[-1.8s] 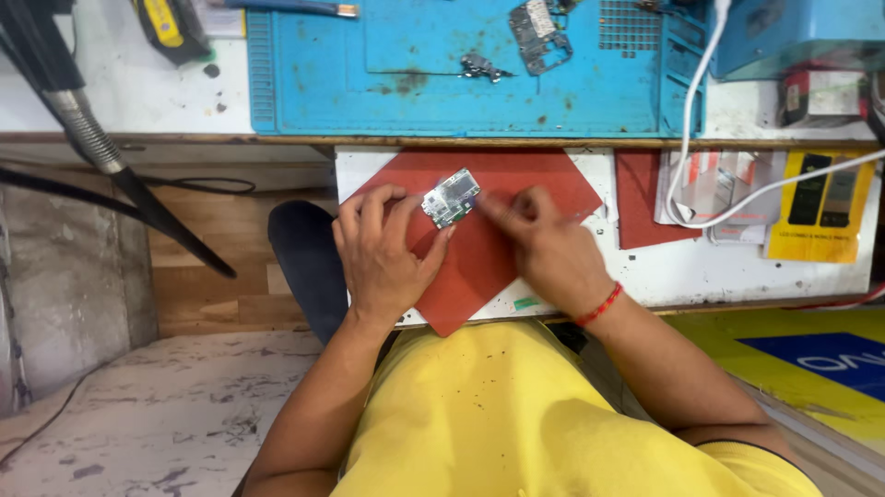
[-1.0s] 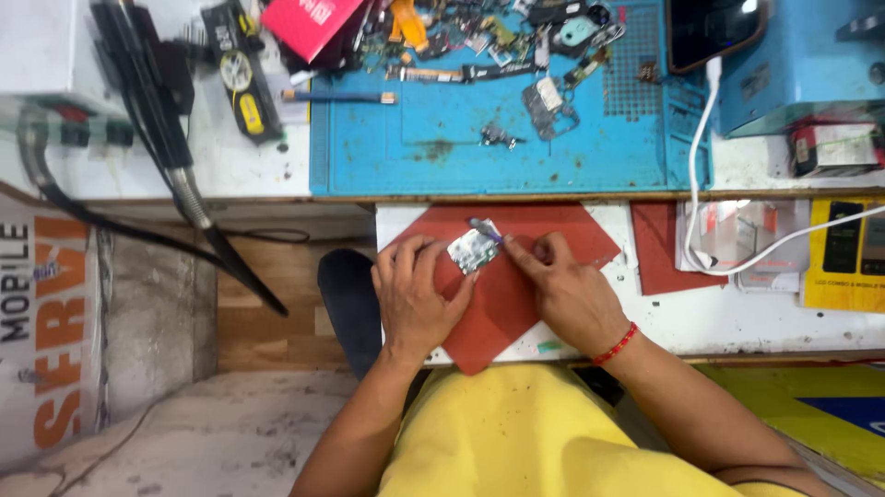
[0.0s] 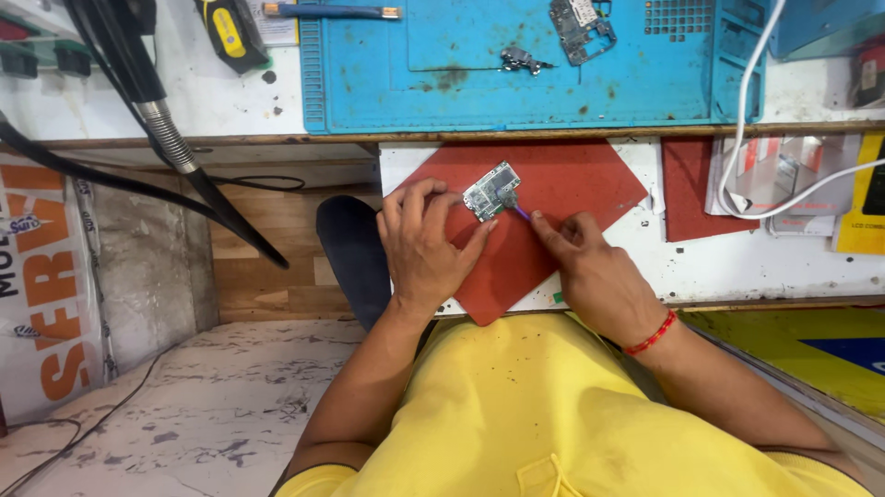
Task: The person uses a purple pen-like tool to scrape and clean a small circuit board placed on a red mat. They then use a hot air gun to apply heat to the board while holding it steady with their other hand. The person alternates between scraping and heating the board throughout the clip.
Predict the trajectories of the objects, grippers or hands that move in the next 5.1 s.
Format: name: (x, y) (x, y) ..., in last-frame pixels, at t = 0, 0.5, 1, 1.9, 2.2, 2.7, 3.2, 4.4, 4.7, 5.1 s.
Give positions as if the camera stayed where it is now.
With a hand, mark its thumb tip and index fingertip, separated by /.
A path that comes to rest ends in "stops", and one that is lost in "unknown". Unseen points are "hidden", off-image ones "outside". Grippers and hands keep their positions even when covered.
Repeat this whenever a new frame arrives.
purple and teal toothbrush: (524, 213) (501, 227) (503, 207) (516, 217) (534, 190) (516, 195) (508, 209) (515, 213) (502, 211) (514, 218)
left hand: (488, 225)/(456, 197) (486, 231)/(460, 195) (485, 225)/(458, 194) (492, 225)/(464, 192) (492, 221)/(462, 192) (494, 221)/(465, 190) (494, 223)/(465, 192) (499, 225)/(471, 186) stops
right hand: (572, 252)/(531, 202) (555, 243)/(507, 210) (554, 232)/(508, 204) (576, 245)/(530, 210) (577, 235)/(546, 193) (568, 237)/(528, 194) (559, 239)/(520, 199) (574, 257)/(522, 212) (559, 258)/(508, 205) (568, 254)/(521, 207)

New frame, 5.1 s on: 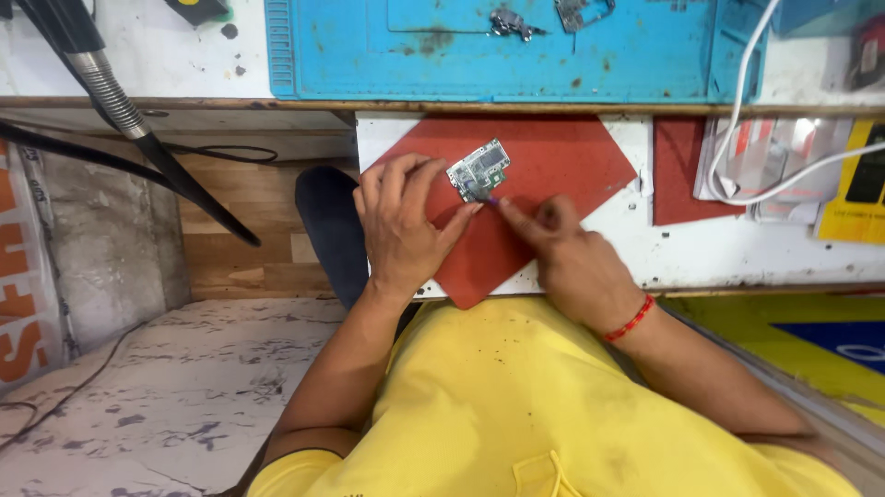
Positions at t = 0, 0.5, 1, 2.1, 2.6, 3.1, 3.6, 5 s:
small green circuit board: (478, 171) (478, 170) (478, 172) (481, 152) (479, 154) (483, 157) (476, 157) (481, 149)
purple and teal toothbrush: (492, 200) (501, 181) (500, 196) (507, 160) (508, 133) (521, 141) (501, 165) (504, 146)
right hand: (546, 239)/(499, 189) (551, 232)/(514, 182) (549, 233)/(507, 181) (551, 223)/(518, 172) (541, 193)/(513, 145) (564, 187)/(530, 149) (546, 203)/(507, 160) (547, 197)/(511, 152)

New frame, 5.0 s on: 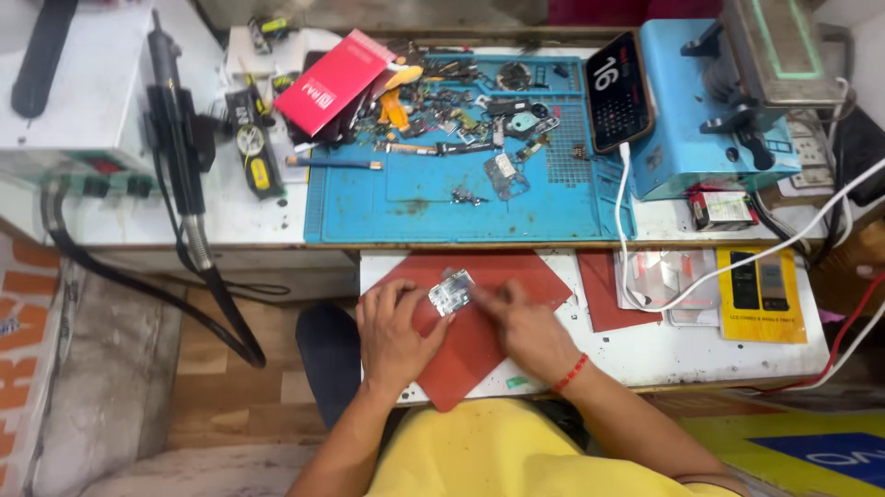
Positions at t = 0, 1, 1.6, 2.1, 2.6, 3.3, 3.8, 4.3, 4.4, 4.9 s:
purple and teal toothbrush: (469, 289) (462, 309) (468, 293) (476, 282) (459, 313) (469, 307) (467, 307) (474, 310) (483, 312) (469, 297)
right hand: (502, 327)/(474, 293) (501, 332)/(470, 297) (502, 330)/(468, 301) (509, 324)/(479, 293) (507, 337)/(473, 303) (512, 331)/(481, 298) (509, 330)/(477, 299) (519, 351)/(486, 315) (521, 344)/(490, 305) (517, 329)/(479, 300)

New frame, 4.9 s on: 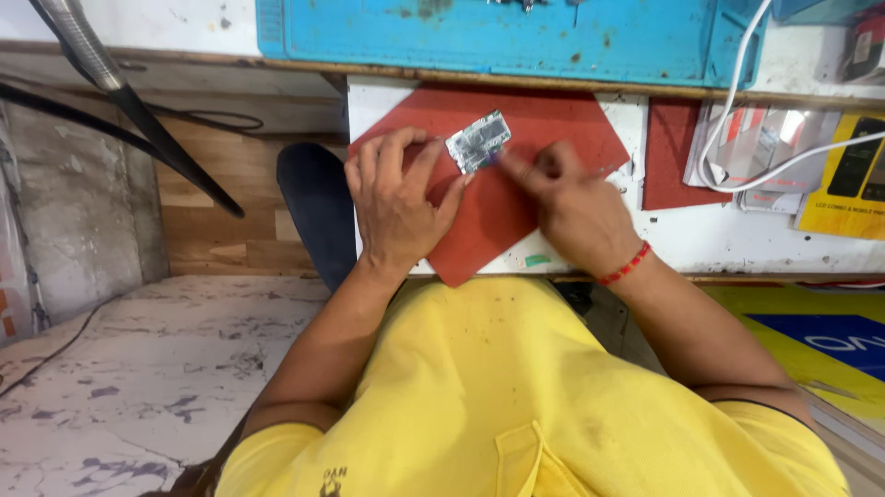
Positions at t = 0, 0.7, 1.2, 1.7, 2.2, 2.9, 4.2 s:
small green circuit board: (478, 142) (479, 151) (479, 151) (479, 151) (477, 148) (465, 161) (471, 159)
purple and teal toothbrush: (495, 155) (616, 151) (621, 166) stops
black hot air gun: (65, 21) outside outside (447, 175) (383, 206) stops
left hand: (466, 184)/(443, 148) (154, 5)/outside outside (457, 296)/(419, 278) (429, 197)/(434, 177) (420, 185)/(413, 160) (424, 186)/(414, 162)
right hand: (552, 199)/(508, 160) (630, 172)/(649, 145) (566, 204)/(595, 164) (477, 198)/(486, 156) (507, 183)/(503, 123) (503, 174)/(488, 129) (504, 161)/(497, 127)

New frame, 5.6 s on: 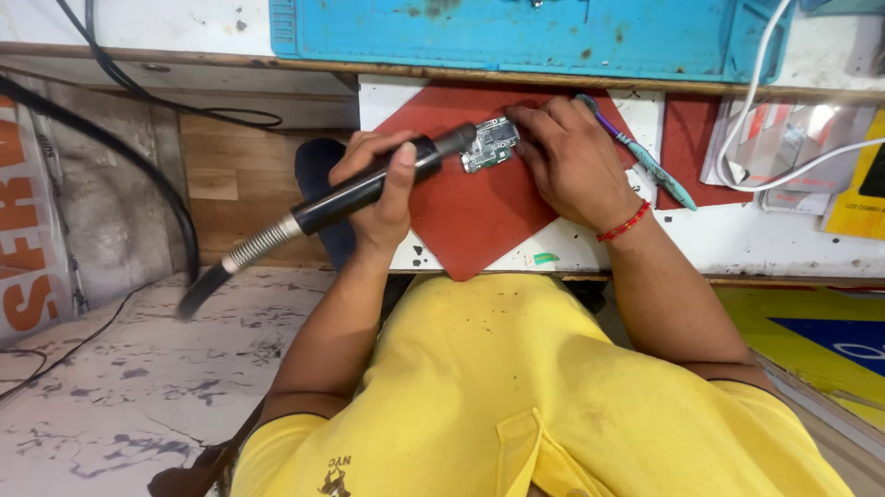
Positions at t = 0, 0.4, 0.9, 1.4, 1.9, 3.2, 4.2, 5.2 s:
black hot air gun: (380, 181) (392, 187) (382, 180) (377, 184) (392, 197) (395, 193) (384, 185) (390, 193)
left hand: (409, 154)/(410, 140) (431, 161)/(427, 142) (415, 148)/(413, 132) (404, 153)/(403, 138) (434, 175)/(430, 168) (443, 172)/(434, 150) (424, 155)/(417, 139) (433, 162)/(425, 141)
right hand: (518, 148)/(509, 113) (518, 145)/(507, 109) (522, 149)/(512, 112) (522, 151)/(514, 118) (522, 166)/(509, 131) (521, 147)/(512, 112) stops

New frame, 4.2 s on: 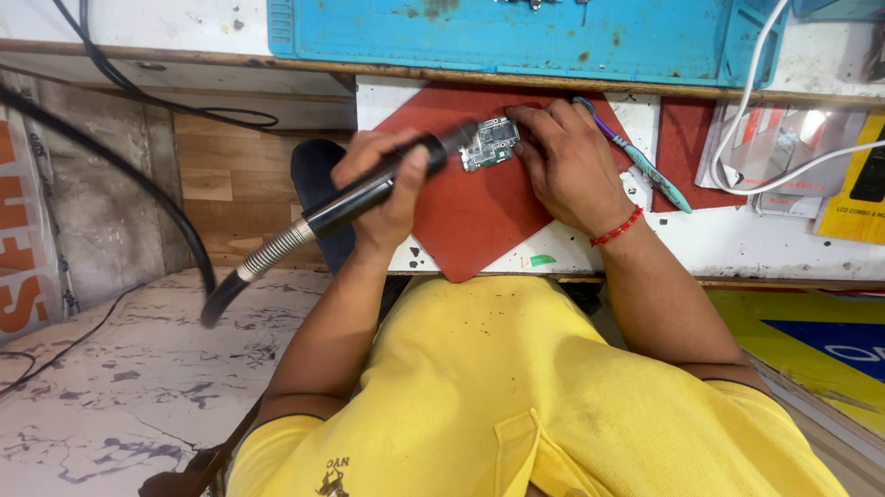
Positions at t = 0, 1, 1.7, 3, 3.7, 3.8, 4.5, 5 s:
black hot air gun: (380, 184) (386, 191) (380, 185) (397, 199) (395, 195) (382, 183) stops
left hand: (421, 152)/(413, 137) (430, 159)/(422, 139) (415, 148)/(405, 132) (448, 183)/(443, 163) (445, 176)/(433, 155) (419, 149)/(410, 133) (415, 149)/(407, 132) (409, 149)/(403, 132)

